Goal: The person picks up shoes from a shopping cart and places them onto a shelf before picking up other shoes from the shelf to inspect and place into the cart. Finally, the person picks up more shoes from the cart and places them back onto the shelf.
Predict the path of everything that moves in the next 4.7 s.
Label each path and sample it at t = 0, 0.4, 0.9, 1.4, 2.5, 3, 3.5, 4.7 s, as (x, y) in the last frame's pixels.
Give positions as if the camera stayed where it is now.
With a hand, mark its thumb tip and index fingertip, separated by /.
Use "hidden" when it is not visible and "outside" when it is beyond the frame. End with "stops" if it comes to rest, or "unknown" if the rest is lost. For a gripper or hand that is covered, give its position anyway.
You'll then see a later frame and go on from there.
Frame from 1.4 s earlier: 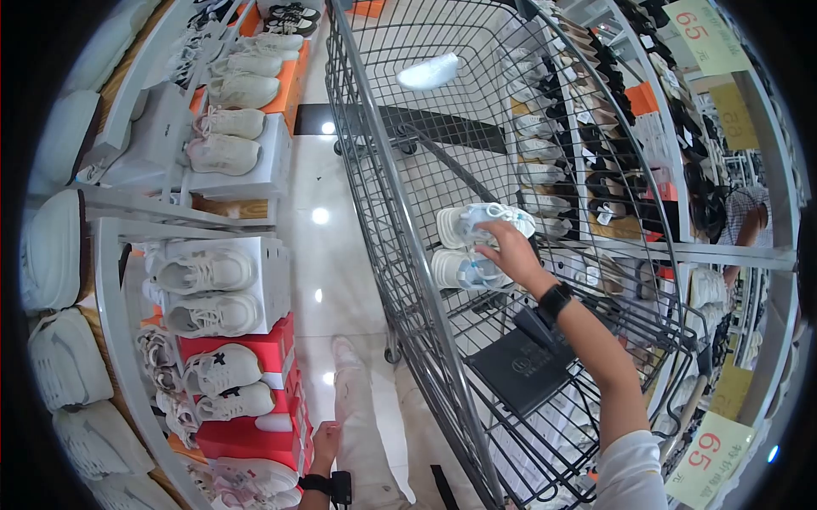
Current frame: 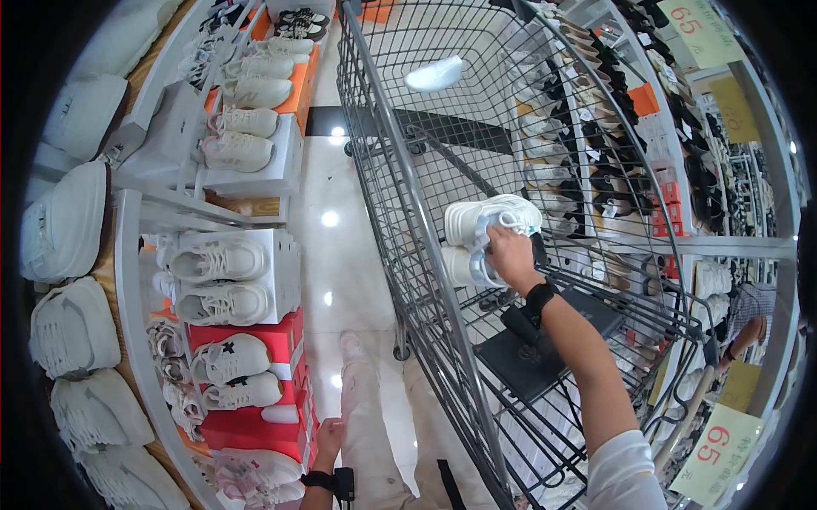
pair of white sneakers: (488, 240) (532, 234) (763, 432) outside hidden outside outside outside
left hand: (340, 425)/(339, 420) (344, 440)/(342, 435) (379, 471)/(375, 468) outside unknown
right hand: (490, 252)/(490, 240) (555, 235)/(566, 219) unknown

